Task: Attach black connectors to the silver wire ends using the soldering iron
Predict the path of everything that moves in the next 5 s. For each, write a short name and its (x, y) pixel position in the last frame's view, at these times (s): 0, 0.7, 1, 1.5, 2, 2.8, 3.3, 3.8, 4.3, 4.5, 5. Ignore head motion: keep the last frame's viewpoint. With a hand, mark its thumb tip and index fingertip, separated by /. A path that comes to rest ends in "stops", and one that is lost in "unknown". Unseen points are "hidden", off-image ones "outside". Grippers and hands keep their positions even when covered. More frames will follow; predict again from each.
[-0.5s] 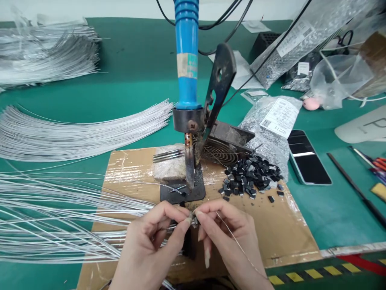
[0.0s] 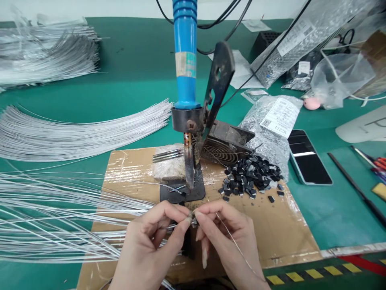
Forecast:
thin solder wire: (235, 242) (218, 215) (227, 237) (227, 234) (226, 232) (227, 234) (225, 233) (224, 235) (224, 236) stops
silver wire pair: (173, 226) (168, 212) (168, 207) (167, 201) (167, 200) (166, 200) (166, 200) (166, 201) stops
small black connector: (194, 217) (194, 204) (194, 198) (192, 194) stops
left hand: (194, 222)/(189, 230) (187, 208)/(185, 213) (185, 202)/(185, 208) (186, 195)/(186, 201) (186, 193)/(185, 199) (186, 194)/(186, 199) (185, 195)/(186, 200) stops
right hand: (195, 211)/(194, 220) (224, 209)/(221, 226) (212, 209)/(215, 229) (205, 207)/(214, 225) (206, 205)/(214, 224) (207, 205)/(213, 224) (206, 207)/(212, 224) (204, 210)/(211, 225) (204, 210)/(209, 225) stops

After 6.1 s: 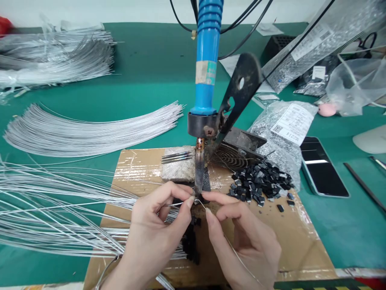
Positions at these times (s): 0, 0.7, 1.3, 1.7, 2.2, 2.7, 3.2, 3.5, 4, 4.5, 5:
thin solder wire: (230, 246) (229, 245) (228, 244) (227, 244) (227, 244) (276, 219) (279, 212) (273, 210) (273, 210) hidden hidden
silver wire pair: (175, 205) (175, 205) (175, 206) (175, 206) (174, 207) (160, 207) hidden hidden hidden hidden hidden
small black connector: (200, 198) (200, 198) (200, 199) (200, 199) (199, 199) (184, 201) hidden hidden hidden hidden hidden
silver wire pair: hidden hidden hidden hidden hidden hidden hidden (132, 140) (114, 137) (160, 224) (168, 227)
left hand: (191, 200)/(195, 206) (190, 201)/(196, 208) (190, 202)/(196, 208) (191, 202)/(197, 209) (190, 202)/(196, 209) (171, 202)/(174, 208) (142, 146)/(142, 142) (144, 139)/(143, 134) (125, 141)/(125, 140) (156, 221)/(151, 235) (172, 222)/(169, 238)
right hand: (210, 214)/(214, 229) (210, 215)/(211, 227) (210, 215)/(210, 225) (210, 213)/(209, 223) (209, 214)/(208, 225) (279, 210)/(261, 203) (287, 204)/(264, 197) (279, 201)/(260, 198) (279, 201)/(259, 198) (224, 274)/(220, 224) (209, 265)/(201, 228)

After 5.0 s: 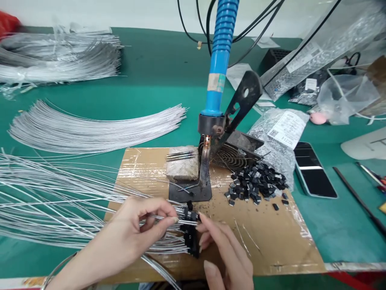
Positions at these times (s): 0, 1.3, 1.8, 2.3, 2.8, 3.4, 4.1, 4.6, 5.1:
thin solder wire: hidden (249, 226) (237, 237) (237, 237) hidden hidden (239, 240) stops
silver wire pair: (172, 220) (177, 218) (179, 218) (180, 218) (181, 221) (181, 218) stops
left hand: (176, 215)/(172, 231) (192, 213)/(190, 229) (196, 212)/(192, 225) (195, 213)/(190, 228) (195, 215)/(188, 231) (193, 212)/(193, 228) (193, 214)/(194, 229) (193, 210)/(194, 222) (193, 214)/(196, 222)
right hand: (211, 254)/(203, 221) (254, 207)/(221, 212) (207, 213)/(197, 214) (204, 216)/(197, 218) (206, 216)/(203, 231) (207, 212)/(199, 220) (208, 212)/(201, 228) (209, 212)/(199, 212) (207, 213)/(200, 215)

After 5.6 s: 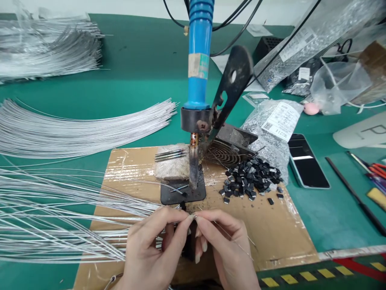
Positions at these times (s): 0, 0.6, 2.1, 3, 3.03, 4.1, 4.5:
thin solder wire: (234, 240) (237, 234) (266, 238) (249, 239) (246, 238) (222, 217) (229, 241)
silver wire pair: (175, 223) (175, 223) (171, 218) (174, 223) (174, 223) (173, 218) (170, 210)
small black connector: hidden hidden (220, 207) (210, 216) (207, 216) (198, 212) (195, 204)
left hand: (186, 220)/(191, 228) (185, 221)/(190, 230) (183, 213)/(185, 219) (191, 218)/(190, 226) (192, 218)/(191, 226) (191, 214)/(191, 224) (185, 204)/(188, 214)
right hand: (200, 218)/(194, 221) (200, 218)/(195, 227) (230, 203)/(230, 201) (210, 210)/(209, 213) (208, 210)/(206, 214) (226, 213)/(210, 193) (223, 212)/(220, 234)

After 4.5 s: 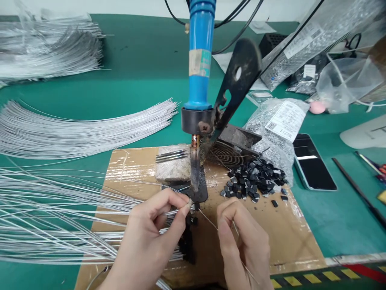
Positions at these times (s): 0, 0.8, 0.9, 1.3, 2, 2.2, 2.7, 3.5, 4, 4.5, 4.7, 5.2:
thin solder wire: (232, 246) (229, 239) (229, 238) (231, 239) (230, 241) (230, 241) (227, 244) (228, 245) (227, 246) (226, 246) stops
silver wire pair: (171, 213) (170, 202) (170, 201) (170, 201) (170, 203) stops
small black connector: (197, 206) (197, 196) stops
left hand: (187, 206)/(190, 216) (188, 197)/(189, 206) (187, 197)/(189, 206) (188, 197)/(190, 206) (188, 198)/(192, 206) (188, 198)/(192, 206) (186, 198)/(192, 206) (186, 197)/(191, 206) (187, 198)/(192, 207) stops
right hand: (226, 216)/(223, 238) (211, 209)/(216, 232) (211, 208)/(216, 232) (212, 209)/(218, 232) (210, 211)/(215, 232) (211, 211)/(216, 232) (210, 212)/(215, 235) (210, 213)/(214, 234) (208, 213)/(212, 232) (209, 211)/(211, 232) (209, 210)/(210, 230) (209, 210)/(208, 229)

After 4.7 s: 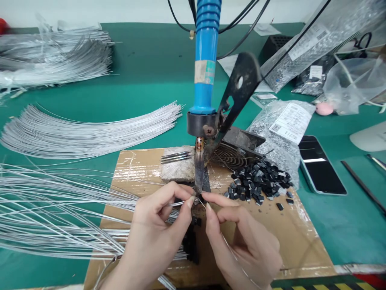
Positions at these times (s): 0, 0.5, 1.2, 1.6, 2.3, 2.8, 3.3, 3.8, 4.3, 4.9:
thin solder wire: (228, 246) (228, 246) (227, 246) (227, 246) (277, 215) (274, 212) (267, 209) (265, 209) (255, 223) (238, 247)
silver wire pair: (175, 204) (175, 204) (176, 205) (176, 205) (163, 206) hidden hidden hidden hidden hidden
small black connector: (200, 197) (200, 198) (200, 199) (200, 199) (183, 200) hidden hidden hidden hidden hidden
silver wire pair: hidden hidden hidden hidden hidden hidden (134, 137) (117, 137) (104, 206) (161, 219)
left hand: (191, 198)/(196, 207) (191, 200)/(196, 209) (190, 200)/(197, 209) (190, 201)/(198, 209) (172, 203)/(176, 205) (142, 136)/(142, 136) (143, 138)/(141, 142) (127, 132)/(129, 133) (121, 205)/(114, 220) (157, 215)/(153, 231)
right hand: (213, 210)/(213, 230) (213, 211)/(212, 228) (212, 209)/(210, 225) (211, 207)/(209, 221) (288, 207)/(260, 203) (282, 201)/(258, 199) (271, 200)/(253, 202) (270, 201)/(252, 204) (266, 210)/(246, 215) (199, 223)/(206, 243)

